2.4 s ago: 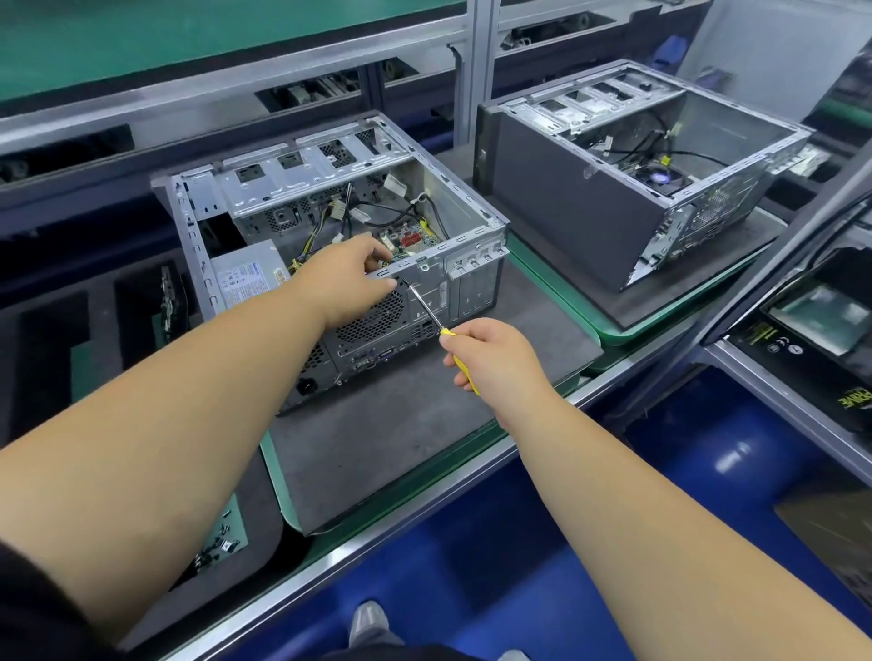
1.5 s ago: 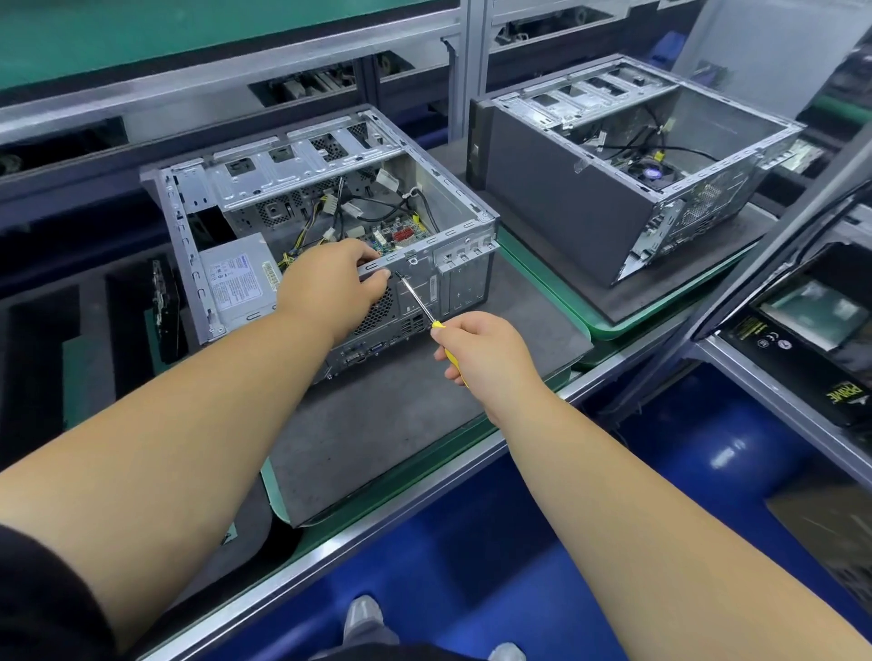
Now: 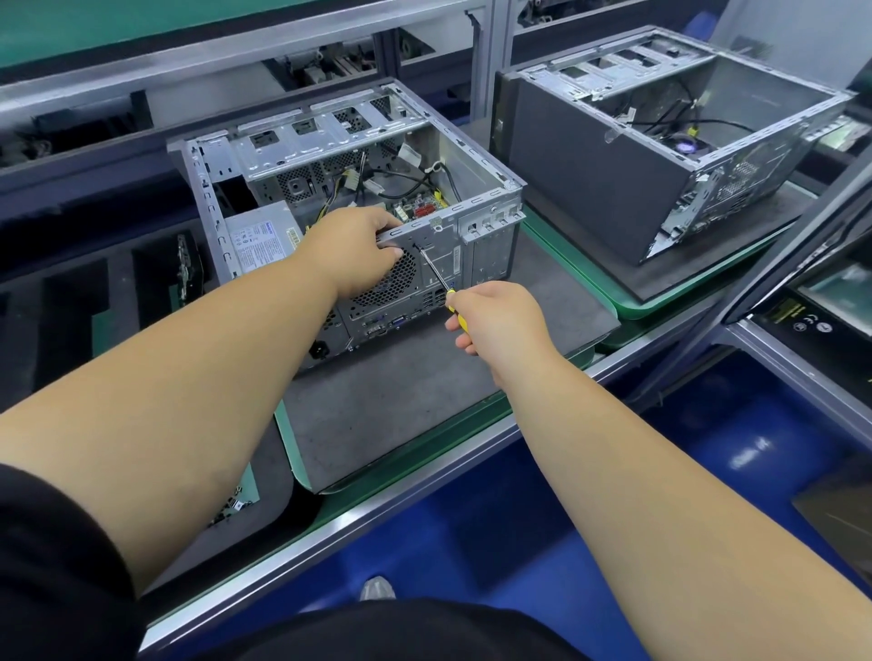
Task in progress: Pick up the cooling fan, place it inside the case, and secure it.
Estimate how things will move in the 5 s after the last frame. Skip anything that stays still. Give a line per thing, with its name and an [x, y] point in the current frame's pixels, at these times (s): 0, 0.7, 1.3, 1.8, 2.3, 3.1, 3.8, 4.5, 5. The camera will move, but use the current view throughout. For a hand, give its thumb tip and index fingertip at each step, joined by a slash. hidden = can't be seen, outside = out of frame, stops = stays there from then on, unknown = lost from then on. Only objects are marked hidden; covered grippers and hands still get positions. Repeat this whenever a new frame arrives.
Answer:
right hand: [455, 293]/[447, 303] [456, 291]/[448, 302] [450, 288]/[441, 302] [454, 290]/[440, 302] [426, 290]/[445, 302] [445, 289]/[449, 313] [461, 275]/[439, 320] [451, 279]/[450, 309] [445, 284]/[471, 310]

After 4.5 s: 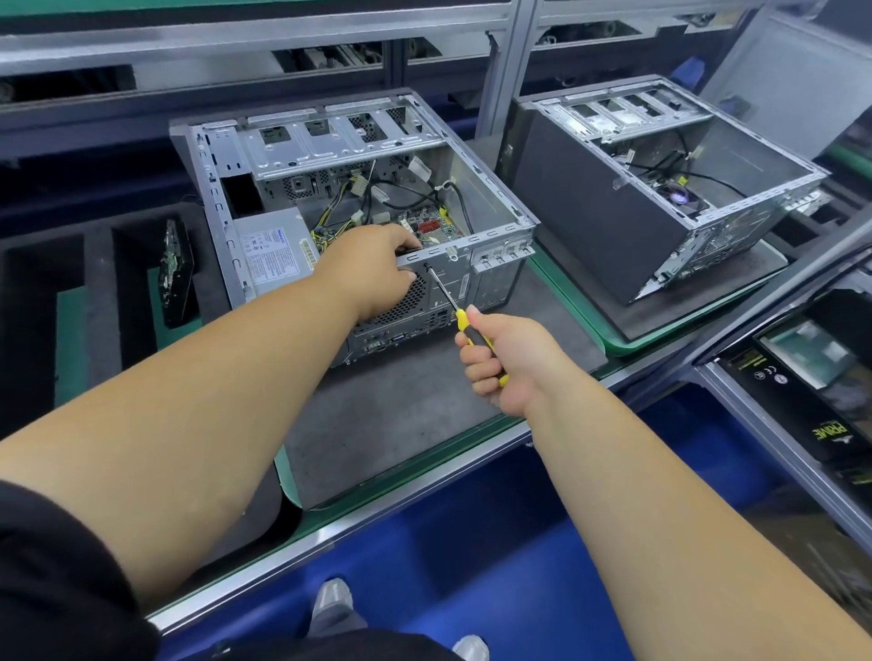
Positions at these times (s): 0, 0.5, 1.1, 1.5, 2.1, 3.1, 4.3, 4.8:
yellow and black screwdriver: [463, 322] [467, 319] [458, 318] [457, 314] [468, 298] [166, 473] [164, 447] [171, 452]
left hand: [410, 269]/[418, 243] [408, 267]/[417, 240] [411, 268]/[417, 243] [413, 271]/[414, 249] [421, 260]/[412, 230] outside [24, 492]/[36, 483] [56, 481]/[67, 469]
right hand: [464, 311]/[462, 343] [458, 317]/[480, 343] [454, 311]/[456, 352] [453, 308]/[455, 351] [462, 288]/[465, 334] [167, 468]/[169, 460] [151, 434]/[167, 435] [155, 441]/[174, 437]

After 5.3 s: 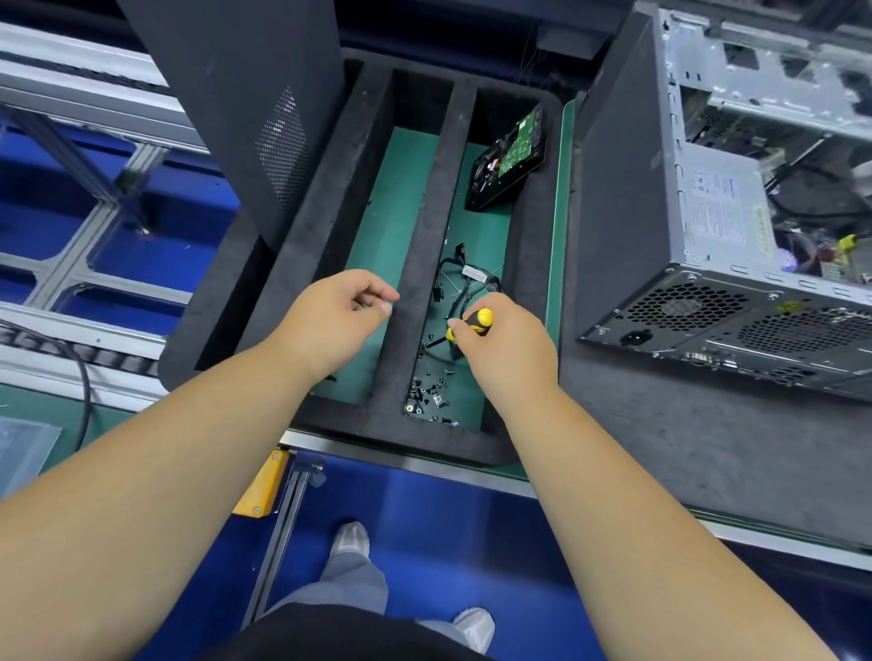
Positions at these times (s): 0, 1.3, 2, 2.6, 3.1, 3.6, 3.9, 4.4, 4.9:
yellow and black screwdriver: [461, 331] [532, 318] [542, 322] [645, 364] [469, 378] [455, 380] [453, 379] [514, 341] [563, 329]
small black screw: hidden [470, 334] [466, 329] [493, 339] hidden hidden hidden hidden hidden
small black screw: hidden hidden hidden hidden hidden hidden [412, 398] [444, 350] [476, 329]
left hand: [384, 302]/[398, 299] [424, 328]/[439, 331] [455, 327]/[462, 326] [481, 343]/[493, 325] [379, 316]/[401, 311] [377, 324]/[401, 321] [377, 326]/[401, 322] [416, 328]/[435, 322] [463, 321]/[477, 329]
right hand: [458, 314]/[468, 320] [540, 299]/[546, 312] [554, 295]/[557, 312] [672, 336]/[670, 351] [461, 371]/[472, 370] [445, 373]/[457, 374] [445, 371]/[457, 372] [525, 327]/[529, 330] [583, 314]/[583, 318]

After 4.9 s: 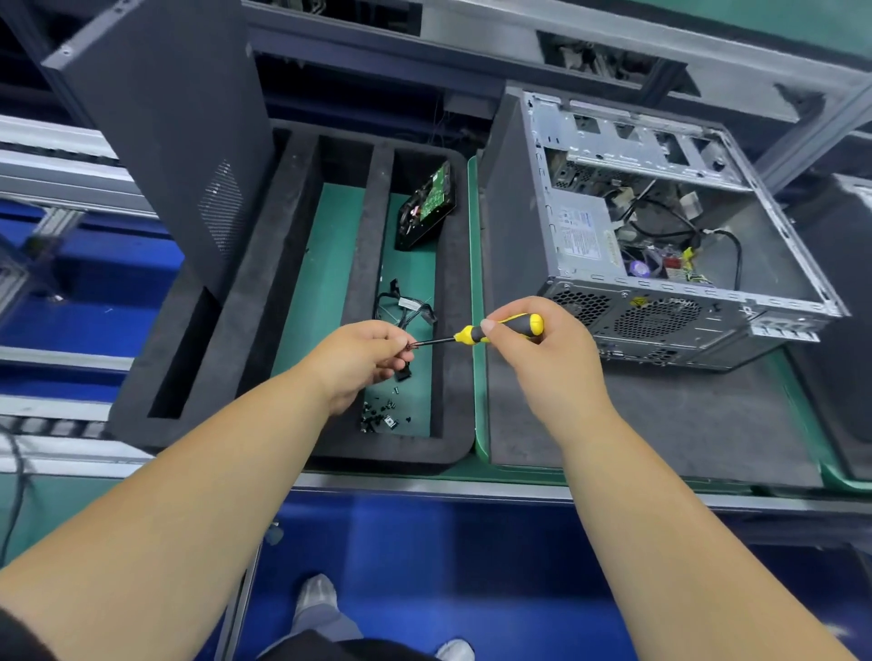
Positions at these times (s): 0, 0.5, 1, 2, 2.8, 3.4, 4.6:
yellow and black screwdriver: [477, 334] [476, 335] [530, 337] [809, 482] [834, 505] [775, 445] [718, 446]
small black screw: [411, 345] [417, 344] [452, 337] [671, 442] [735, 422] [773, 366] [706, 380]
left hand: [401, 341]/[413, 346] [398, 334]/[402, 342] [437, 338]/[450, 333] [646, 430]/[653, 432] [730, 407]/[741, 418] [678, 277]/[646, 269] [678, 274]/[639, 282]
right hand: [490, 320]/[491, 323] [485, 324]/[488, 329] [544, 325]/[548, 329] [828, 483]/[842, 480] [846, 501]/[821, 512] [784, 451]/[761, 452] [728, 445]/[707, 454]

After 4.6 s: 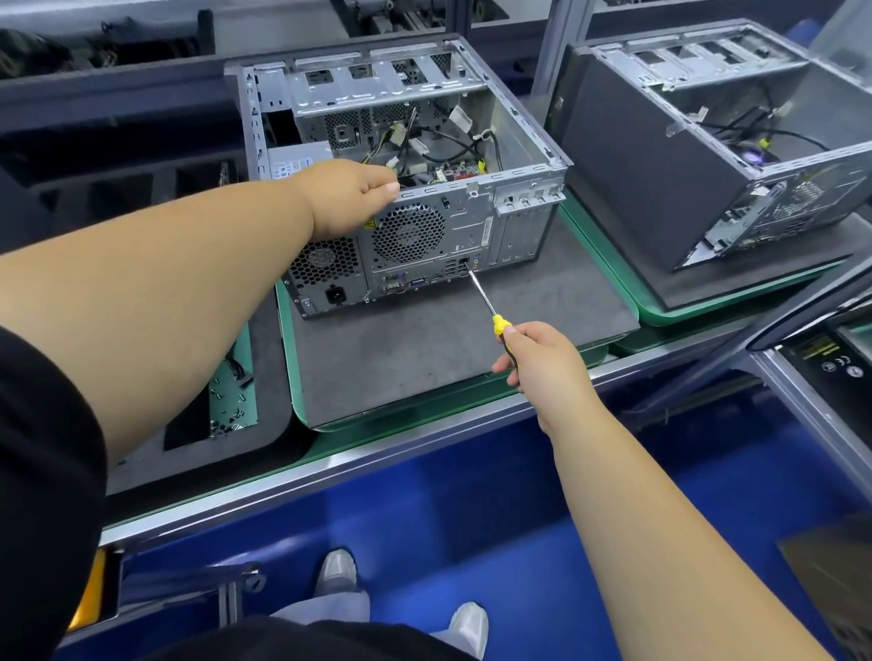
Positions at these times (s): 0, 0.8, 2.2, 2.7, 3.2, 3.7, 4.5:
yellow and black screwdriver: [503, 327] [478, 314] [466, 289] [490, 267] [465, 257] [471, 247] [479, 257]
small black screw: [470, 271] [450, 266] hidden hidden hidden [401, 322] [401, 322]
left hand: [394, 184]/[379, 205] [395, 182]/[386, 203] [402, 206]/[402, 209] [393, 307]/[400, 312] [403, 321]/[404, 307] [443, 180]/[436, 170] [430, 201]/[454, 195]
right hand: [509, 322]/[499, 338] [482, 316]/[476, 327] [475, 300]/[468, 305] [493, 283]/[487, 287] [460, 267]/[454, 271] [476, 251]/[465, 263] [487, 264]/[472, 276]

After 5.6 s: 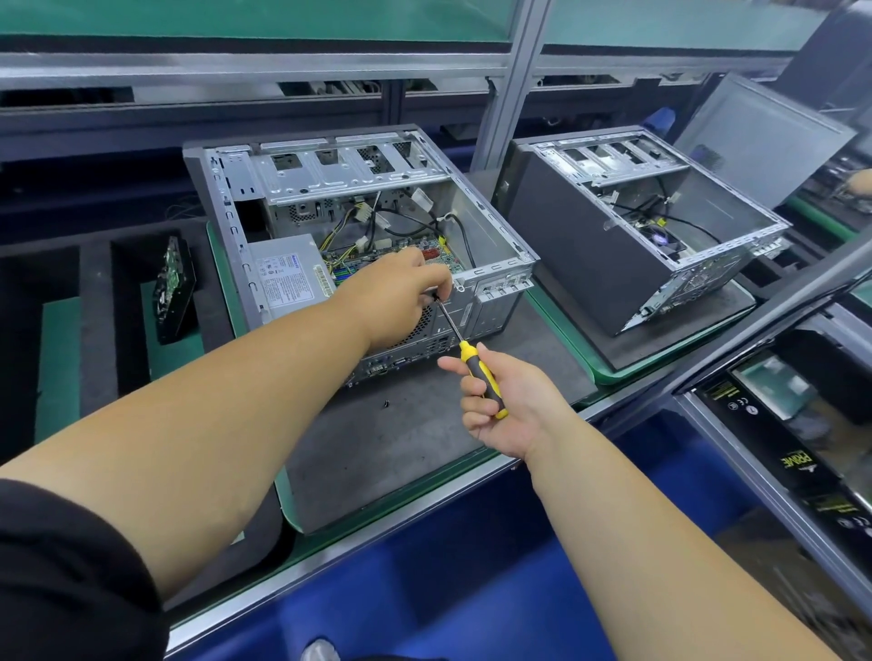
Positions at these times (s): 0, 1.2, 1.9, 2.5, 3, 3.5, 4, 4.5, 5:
yellow and black screwdriver: [469, 354] [471, 353] [511, 338] [427, 252] [430, 248] [429, 247] [422, 248] [421, 248] [424, 236]
left hand: [421, 293]/[442, 296] [421, 300]/[437, 294] [415, 302]/[427, 295] [425, 302]/[422, 294] [443, 313]/[424, 308] [432, 291]/[438, 300] [428, 302]/[445, 302] [437, 301]/[456, 303] [425, 388]/[409, 377]
right hand: [474, 349]/[437, 368] [473, 332]/[452, 363] [498, 341]/[518, 351] [424, 265]/[437, 275] [430, 277]/[438, 269] [427, 279]/[432, 276] [422, 275]/[412, 263] [421, 275]/[412, 267] [420, 261]/[415, 257]

